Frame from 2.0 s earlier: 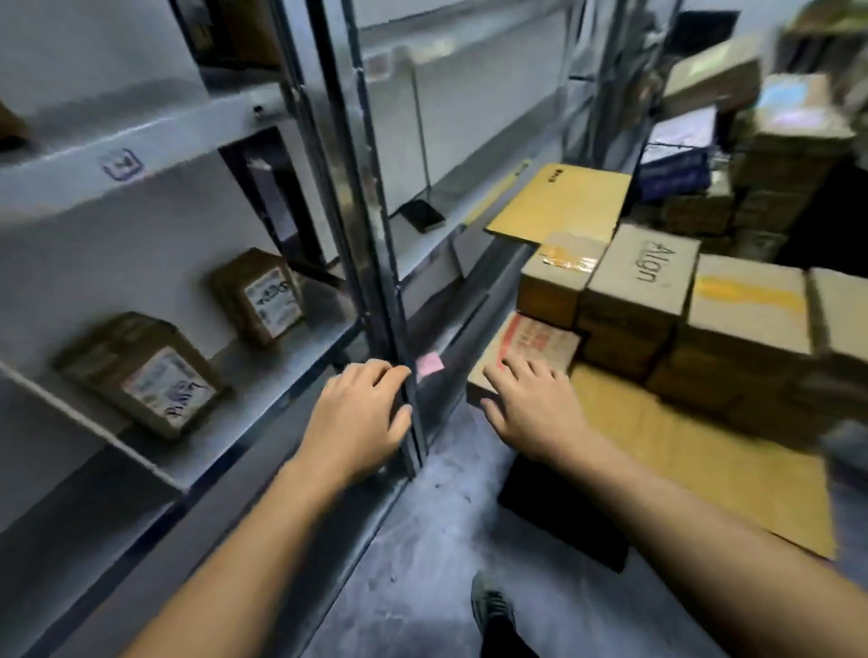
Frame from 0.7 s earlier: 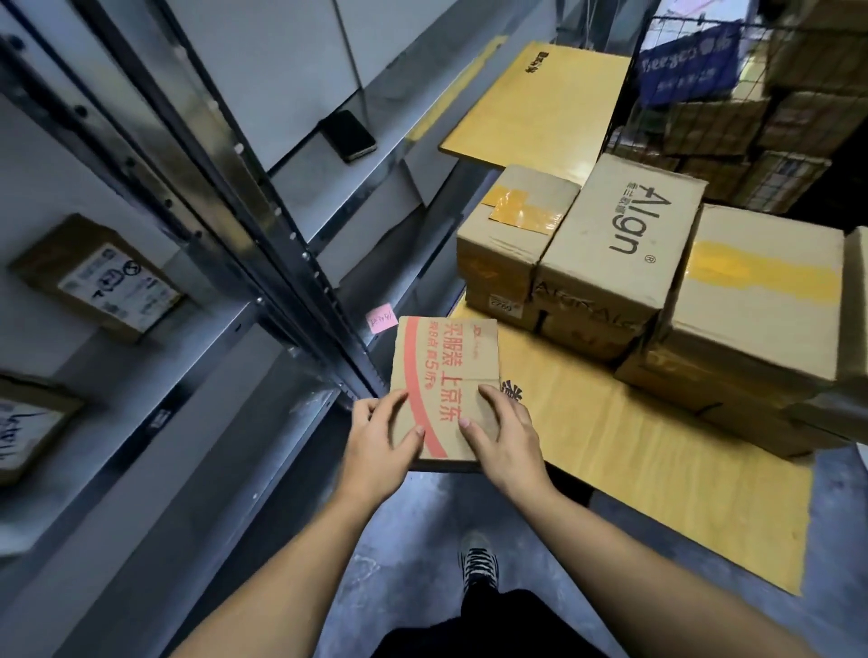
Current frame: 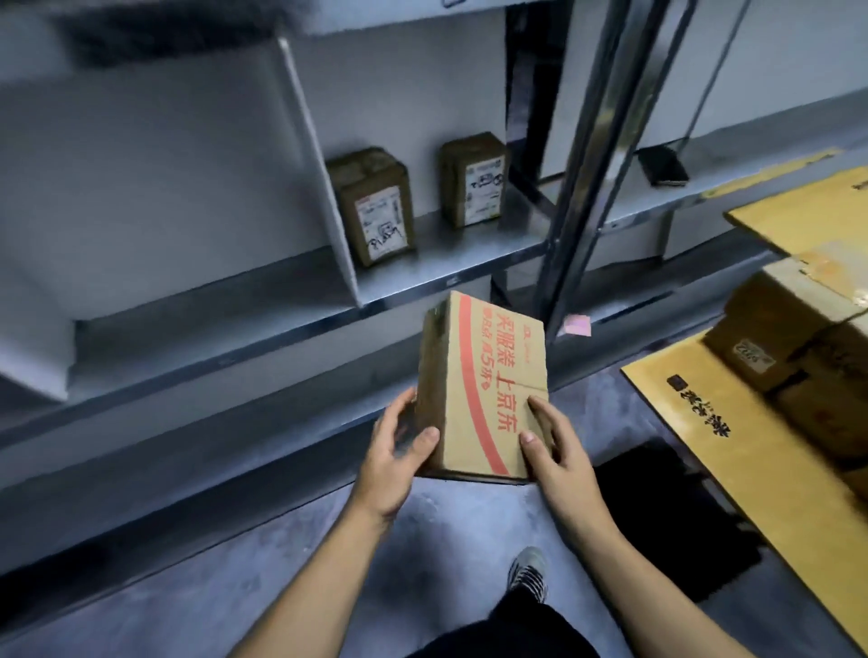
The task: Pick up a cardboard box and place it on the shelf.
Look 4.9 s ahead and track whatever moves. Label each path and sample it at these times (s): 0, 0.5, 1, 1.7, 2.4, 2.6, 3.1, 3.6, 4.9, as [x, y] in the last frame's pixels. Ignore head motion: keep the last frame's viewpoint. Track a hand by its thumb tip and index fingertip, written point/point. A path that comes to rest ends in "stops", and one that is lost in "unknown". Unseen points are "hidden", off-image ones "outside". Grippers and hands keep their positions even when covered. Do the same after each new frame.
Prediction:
cardboard box with red stripe and print: [483, 388] [375, 424] [392, 419] [393, 415] [504, 167] [548, 50] outside outside outside
left hand: [445, 431]/[422, 392] [392, 486]/[357, 428] [362, 461]/[328, 422] [371, 467]/[338, 411] [442, 258]/[405, 183] [447, 163]/[430, 111] outside outside outside
right hand: [523, 434]/[526, 401] [398, 463]/[401, 420] [442, 440]/[437, 410] [434, 445]/[454, 392] [523, 231]/[572, 164] [566, 125]/[623, 54] outside outside outside

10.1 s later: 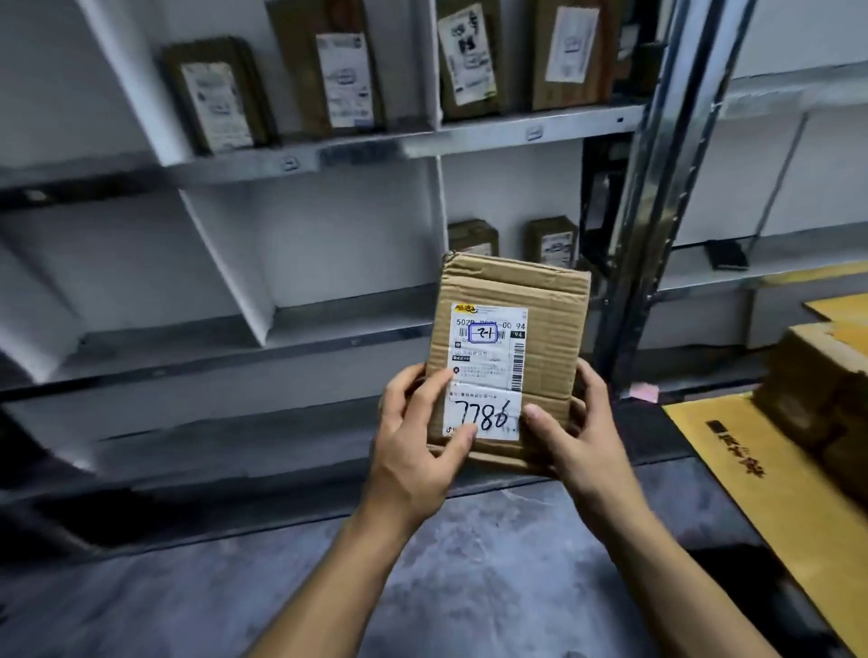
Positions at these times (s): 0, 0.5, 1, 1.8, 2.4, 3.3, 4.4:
ribbed cardboard box marked 7786: [513, 361] [352, 350] [229, 319] outside outside outside hidden
left hand: [470, 427]/[450, 370] [311, 408]/[297, 374] [169, 388]/[150, 369] outside outside outside [292, 390]/[316, 365]
right hand: [525, 411]/[562, 354] [380, 381]/[402, 334] [260, 341]/[271, 298] outside outside outside [333, 438]/[369, 427]

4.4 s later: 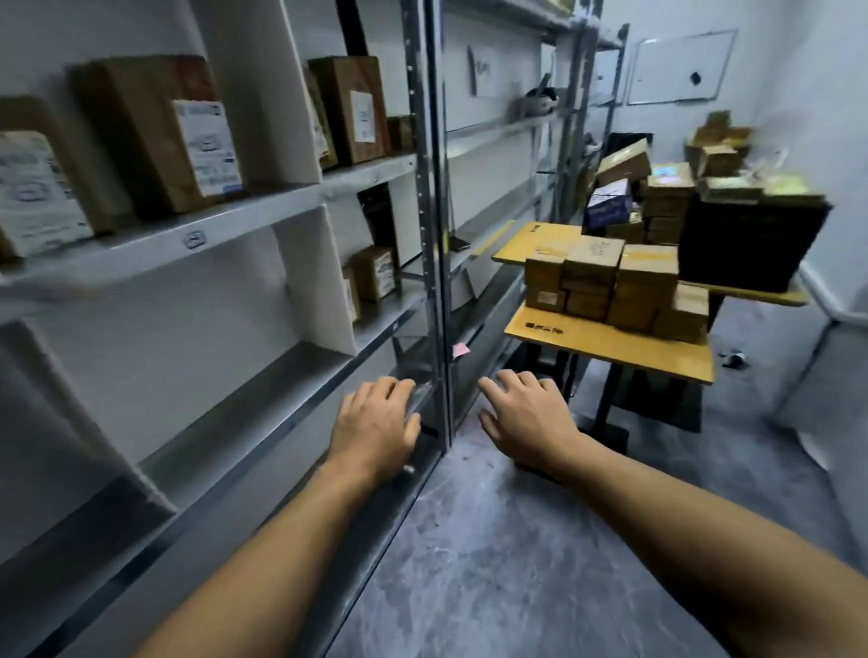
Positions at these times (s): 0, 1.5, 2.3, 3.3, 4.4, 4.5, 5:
cardboard box with yellow tape band: [646, 275] [646, 275] [647, 264] [665, 250] [664, 236] [653, 235] [574, 234]
left hand: [417, 413]/[411, 385] [622, 276]/[621, 266] [643, 264]/[634, 257] [658, 242]/[643, 237] [644, 237]/[636, 227] [638, 236]/[627, 227] [581, 247]/[559, 235]
right hand: [481, 414]/[488, 391] [657, 285]/[667, 283] [664, 264]/[673, 259] [691, 261]/[693, 249] [700, 240]/[700, 230] [690, 244]/[690, 228] [611, 229]/[604, 218]

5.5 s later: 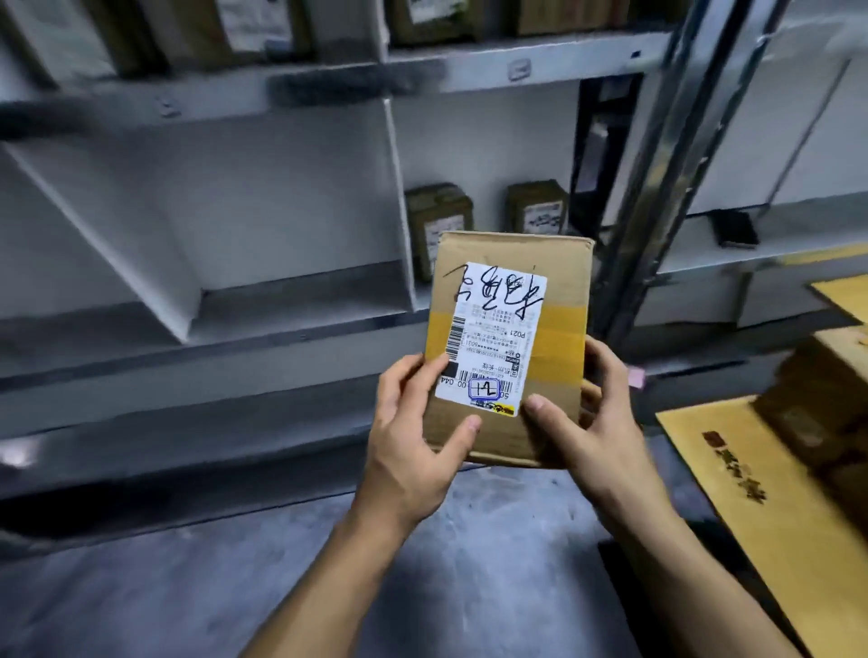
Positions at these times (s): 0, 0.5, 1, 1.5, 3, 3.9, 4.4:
cardboard box with yellow tape band: [509, 349] [133, 403] outside outside outside outside outside
left hand: [475, 417]/[446, 355] [138, 487]/[84, 437] outside outside outside outside outside
right hand: [526, 401]/[574, 334] [189, 436]/[222, 354] outside/[8, 309] outside outside outside outside/[48, 321]

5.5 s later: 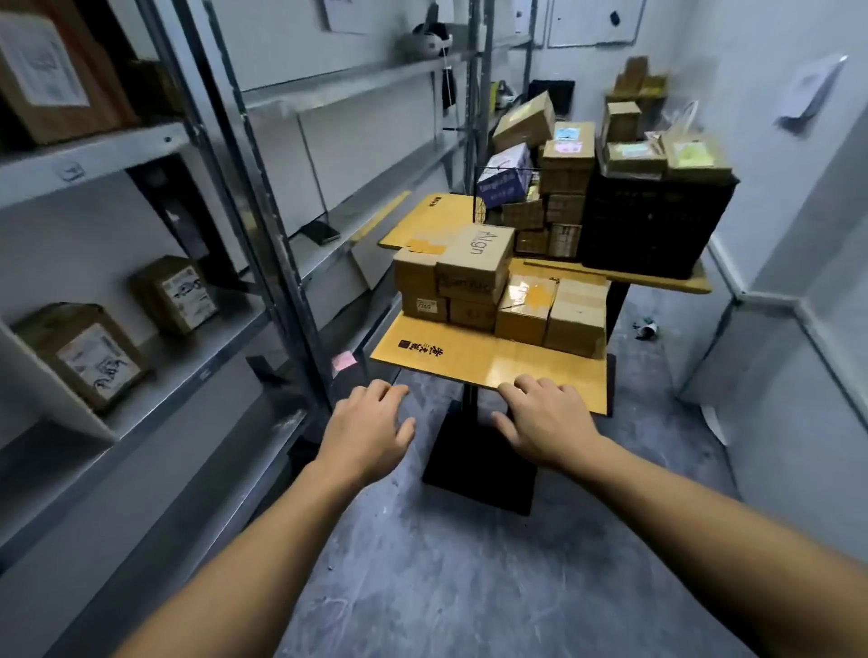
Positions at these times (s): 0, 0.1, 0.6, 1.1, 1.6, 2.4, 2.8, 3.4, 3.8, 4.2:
cardboard box printed Algn: [475, 261] [475, 261] [475, 261] [475, 252] [488, 252] [530, 231] [545, 232] [527, 237] [517, 266] [461, 301]
left hand: [412, 414]/[405, 385] [430, 394]/[423, 368] [453, 278]/[451, 264] [453, 250]/[449, 242] [468, 242]/[465, 231] [520, 227]/[503, 214] [522, 231]/[517, 217] [509, 246]/[501, 225] [509, 283]/[490, 266] [468, 324]/[440, 308]
right hand: [492, 412]/[504, 394] [504, 396]/[515, 380] [500, 287]/[511, 279] [482, 256]/[491, 247] [498, 246]/[506, 247] [558, 254]/[554, 244] [558, 240]/[566, 233] [564, 245]/[561, 229] [540, 269]/[551, 253] [491, 302]/[493, 280]

